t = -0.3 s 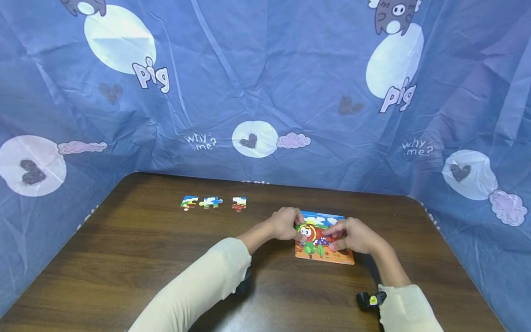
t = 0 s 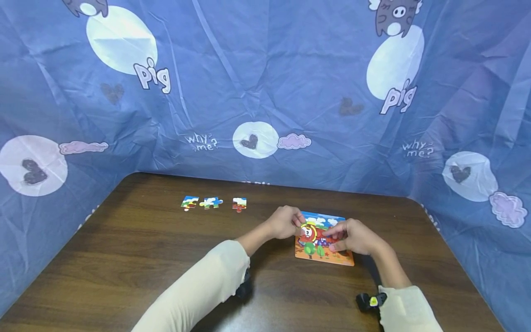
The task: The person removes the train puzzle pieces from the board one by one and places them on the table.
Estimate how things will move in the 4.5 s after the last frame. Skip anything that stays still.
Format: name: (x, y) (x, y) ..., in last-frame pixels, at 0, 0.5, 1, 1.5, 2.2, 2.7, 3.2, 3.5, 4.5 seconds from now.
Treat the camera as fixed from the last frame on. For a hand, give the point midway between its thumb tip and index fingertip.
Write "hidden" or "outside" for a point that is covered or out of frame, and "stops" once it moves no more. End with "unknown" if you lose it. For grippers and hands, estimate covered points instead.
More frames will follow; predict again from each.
puzzle piece with train face: (309, 231) (307, 223) (272, 215) (232, 212) (188, 221) (179, 222) stops
left hand: (299, 226) (295, 216) (265, 209) (226, 204) (186, 211) (178, 214) (178, 209) (190, 204) (266, 207)

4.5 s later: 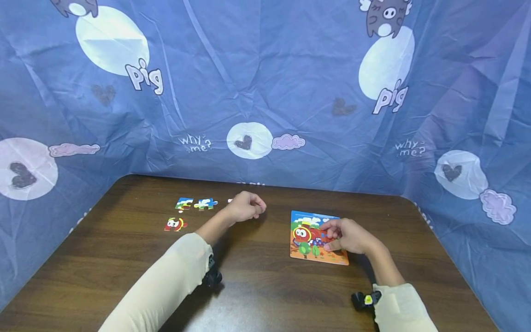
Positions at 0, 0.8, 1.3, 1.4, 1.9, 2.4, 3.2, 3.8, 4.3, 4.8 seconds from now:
red puzzle piece with green and purple tabs: (319, 236) (319, 236) (319, 236) (319, 236) (319, 236) (318, 236) (318, 231) (313, 227) (287, 218) (250, 220)
left hand: (261, 208) (303, 226) (308, 232) (308, 232) (308, 232) (308, 231) (308, 229) (303, 220) (279, 211) (243, 213)

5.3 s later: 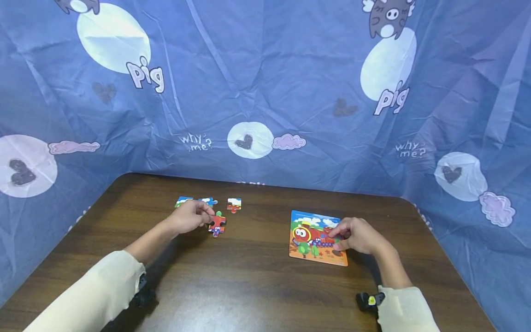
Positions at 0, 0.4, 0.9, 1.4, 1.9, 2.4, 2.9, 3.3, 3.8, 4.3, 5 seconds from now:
red puzzle piece with green and purple tabs: (217, 223) (204, 222) stops
left hand: (213, 216) (201, 215) (200, 215) (216, 211) (259, 217) (293, 223) (316, 230) (320, 233) (321, 234) (321, 234) (321, 230)

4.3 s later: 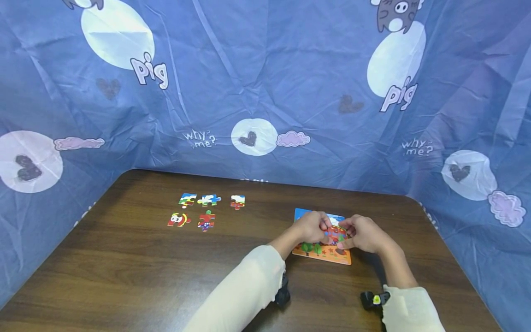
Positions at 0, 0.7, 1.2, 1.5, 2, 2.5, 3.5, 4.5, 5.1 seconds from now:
red puzzle piece with train rear and green edge: (335, 235) (336, 233) (334, 228) (328, 221) (297, 216) (265, 219) (238, 225) stops
left hand: (324, 232) (324, 228) (321, 221) (313, 215) (287, 210) (255, 213) (231, 218) (278, 226) (304, 240)

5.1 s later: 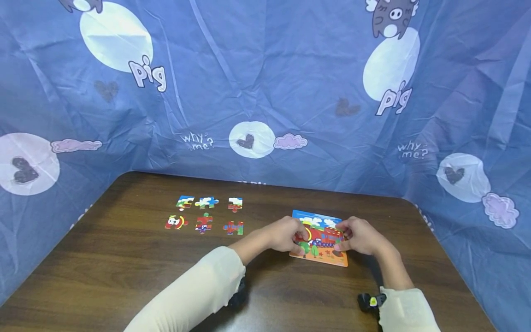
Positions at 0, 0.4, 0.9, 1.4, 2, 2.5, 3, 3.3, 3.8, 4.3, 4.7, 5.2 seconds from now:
orange corner puzzle piece with green tree: (302, 248) (302, 248) (302, 248) (302, 248) (302, 248) (302, 249) (301, 246) (299, 242) (267, 233) (226, 237) (197, 246) (172, 255)
left hand: (302, 242) (302, 244) (302, 243) (301, 240) (300, 239) (300, 240) (299, 234) (294, 228) (263, 222) (224, 224) (197, 233) (176, 241)
right hand: (329, 234) (321, 240) (317, 245) stops

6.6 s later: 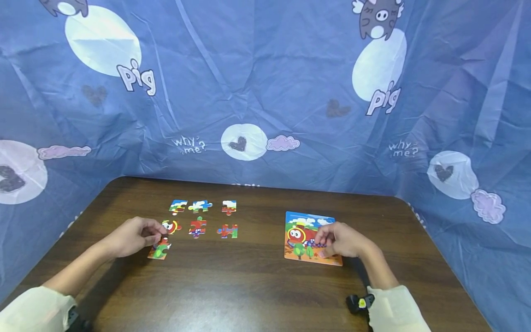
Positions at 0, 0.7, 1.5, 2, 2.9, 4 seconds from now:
left hand: (168, 234) (223, 223) (282, 236) (302, 243) stops

